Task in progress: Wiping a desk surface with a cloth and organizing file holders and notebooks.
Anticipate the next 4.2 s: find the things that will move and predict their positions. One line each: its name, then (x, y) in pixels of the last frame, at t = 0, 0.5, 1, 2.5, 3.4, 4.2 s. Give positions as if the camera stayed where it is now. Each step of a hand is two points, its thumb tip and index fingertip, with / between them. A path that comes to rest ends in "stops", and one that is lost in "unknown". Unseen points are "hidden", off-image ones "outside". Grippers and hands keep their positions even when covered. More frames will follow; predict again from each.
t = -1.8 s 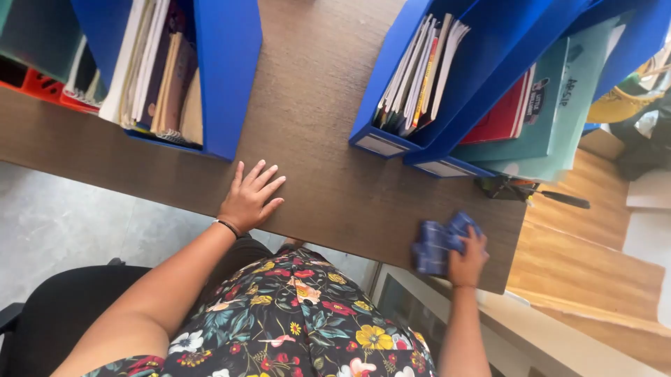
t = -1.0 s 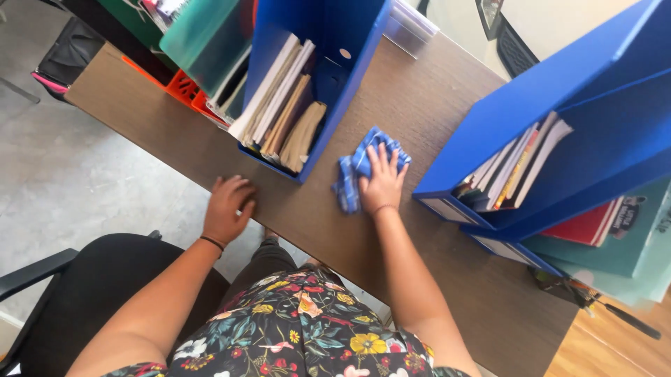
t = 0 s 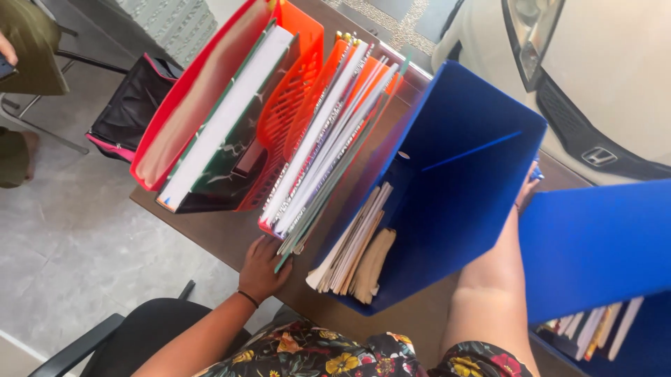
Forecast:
blue plaid cloth: (536, 173) (510, 192) (398, 312) (440, 349) stops
blue file holder with white and yellow booklets: (598, 267) (598, 267) (598, 267) (598, 267) (635, 302) (621, 306)
left hand: (291, 258)/(287, 251) (290, 262)/(289, 253) (289, 263)/(290, 249) (294, 272)/(297, 250) stops
right hand: (478, 162)/(491, 146) (466, 199)/(473, 187) (390, 334)/(394, 303) (561, 354)/(564, 352) outside/(574, 375) (554, 369)/(560, 366)

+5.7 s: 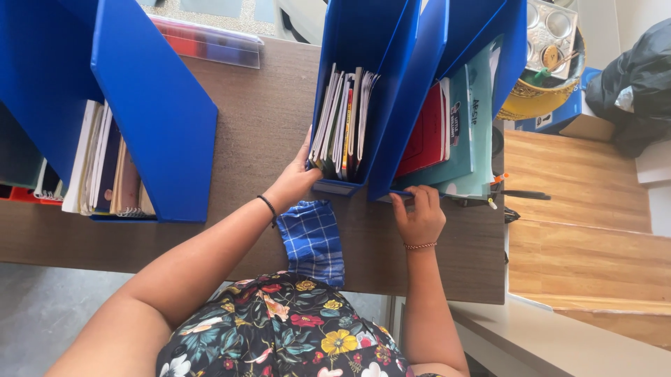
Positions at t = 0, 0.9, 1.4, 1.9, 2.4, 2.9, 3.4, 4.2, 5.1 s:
blue file holder with worn brown notebooks: (121, 120) (121, 120) (121, 120) (121, 120) (121, 120) (121, 120) (129, 99) (216, 97) (287, 82)
blue file holder with red book and teal folders: (446, 115) (444, 116) (446, 120) (446, 118) (435, 125) stops
left hand: (320, 172)/(312, 124) (324, 171)/(317, 119) (329, 177)/(320, 125) (326, 174)/(320, 124) (298, 210)/(294, 176) (104, 236)/(113, 218) (113, 206)/(118, 182) (187, 201)/(181, 166) (245, 160)/(238, 125)
right hand: (392, 192)/(409, 192) (391, 193)/(408, 192) (391, 191)/(408, 192) (390, 192)/(406, 191) (371, 229)/(380, 218) (265, 248)/(268, 240) (175, 197)/(195, 166) (242, 186)/(256, 166) (297, 148)/(307, 133)

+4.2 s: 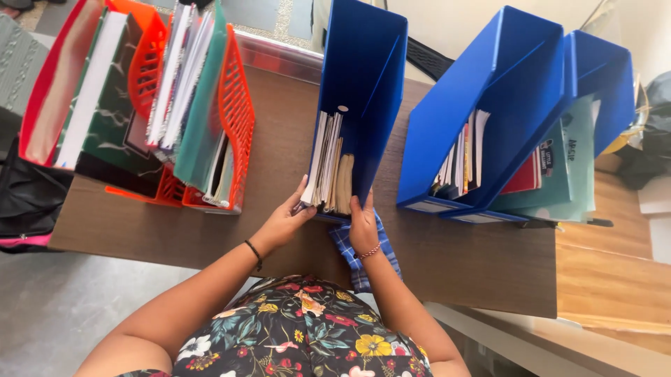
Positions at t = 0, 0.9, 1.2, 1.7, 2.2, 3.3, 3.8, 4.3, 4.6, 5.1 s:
blue plaid cloth: (362, 253) (362, 253) (362, 253) (362, 253) (362, 253) (300, 217) (309, 132) (453, 272) (353, 252) (499, 265)
blue file holder with worn brown notebooks: (354, 120) (418, 112) (419, 111) (420, 110) (417, 114) (406, 115) stops
left hand: (316, 210)/(307, 178) (374, 177)/(363, 145) (375, 176)/(365, 145) (375, 174)/(365, 144) (375, 172)/(365, 143) (252, 253)/(258, 233) (250, 249)/(254, 229) (255, 249)/(260, 232) (262, 244)/(263, 233) (308, 251)/(293, 226)
right hand: (357, 199)/(365, 181) (413, 168)/(417, 155) (417, 165)/(420, 151) (417, 165)/(418, 152) (417, 165)/(421, 155) (288, 243)/(287, 215) (284, 139)/(293, 116) (432, 271)/(452, 257) (355, 272)/(357, 246) (498, 265)/(518, 259)

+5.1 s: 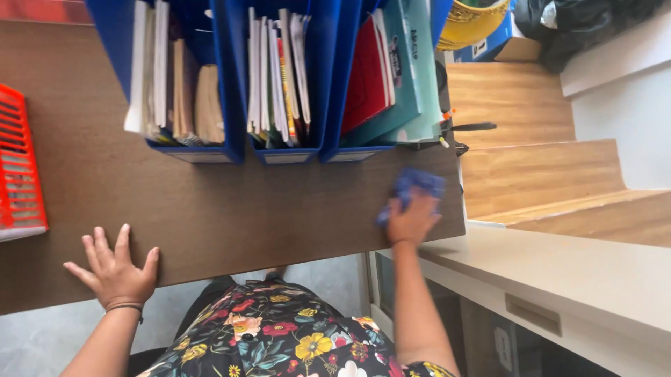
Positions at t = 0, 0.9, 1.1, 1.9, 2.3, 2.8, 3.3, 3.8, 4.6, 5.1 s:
blue plaid cloth: (413, 194) (387, 176) (376, 171) (448, 103) (454, 105) (370, 203) (85, 154) (60, 58) (112, 204) (196, 215)
left hand: (155, 251)/(125, 227) (156, 247)/(126, 224) (156, 249)/(126, 226) (154, 250)/(125, 225) (152, 248)/(121, 223) (140, 257)/(118, 226) (91, 271)/(86, 240) (86, 265)/(86, 237) (92, 268)/(83, 230) (97, 268)/(91, 234)
right hand: (395, 200)/(417, 188) (376, 193)/(385, 171) (363, 177)/(373, 156) (444, 119)/(447, 97) (443, 121)/(448, 116) (358, 218)/(374, 198) (107, 189)/(99, 156) (72, 89)/(78, 56) (130, 244)/(117, 207) (194, 240)/(202, 210)

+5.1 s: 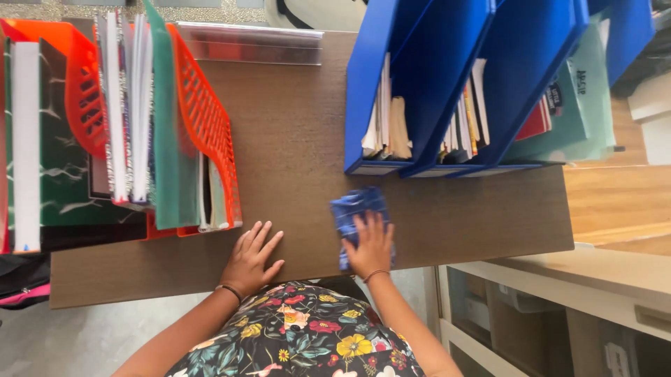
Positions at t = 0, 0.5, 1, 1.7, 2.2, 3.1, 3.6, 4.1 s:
blue plaid cloth: (360, 220) (466, 211) (465, 211) (421, 221) (517, 211) (565, 166) (511, 212) (319, 217)
blue file holder with worn brown notebooks: (401, 94) (401, 94) (399, 112) (410, 94) stops
left hand: (282, 261)/(282, 232) (389, 190)/(398, 166) (414, 162)/(406, 160) (395, 204)/(401, 182) (347, 234)/(332, 209) (343, 234)/(327, 208) (344, 231)/(330, 206) (349, 248)/(340, 214)
right hand: (344, 242)/(356, 216) (445, 222)/(463, 204) (445, 223)/(460, 201) (408, 244)/(415, 217) (503, 221)/(514, 213) (567, 169)/(571, 168) (488, 224)/(509, 208) (345, 216)/(334, 196)

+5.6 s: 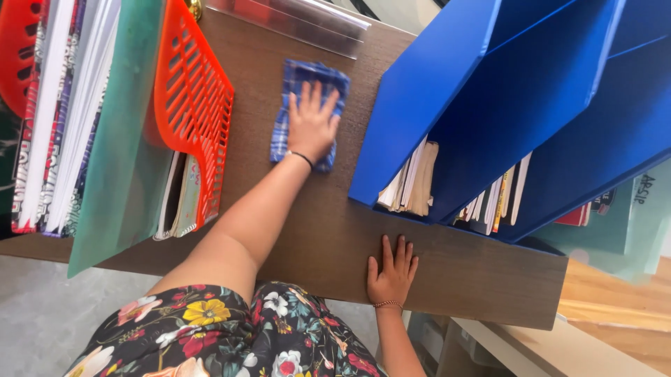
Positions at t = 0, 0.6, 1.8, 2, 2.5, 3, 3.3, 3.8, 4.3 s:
blue plaid cloth: (310, 110) (328, 135) (315, 165) (324, 128) (304, 235) (359, 246) (469, 293) (519, 296) (514, 283)
left hand: (338, 117)/(336, 92) (355, 147)/(362, 123) (339, 177)/(348, 154) (349, 138)/(353, 113) (321, 244)/(327, 214) (260, 254)/(266, 225) (260, 253)/(267, 224) (284, 253)/(274, 220) (288, 250)/(278, 218)
right hand: (370, 257)/(385, 235) (369, 258)/(383, 236) (369, 258)/(385, 236) (371, 258)/(386, 237) (370, 258)/(383, 238) (313, 259)/(324, 233) (431, 271)/(457, 264) (489, 284)/(504, 270) (473, 279)/(486, 266)

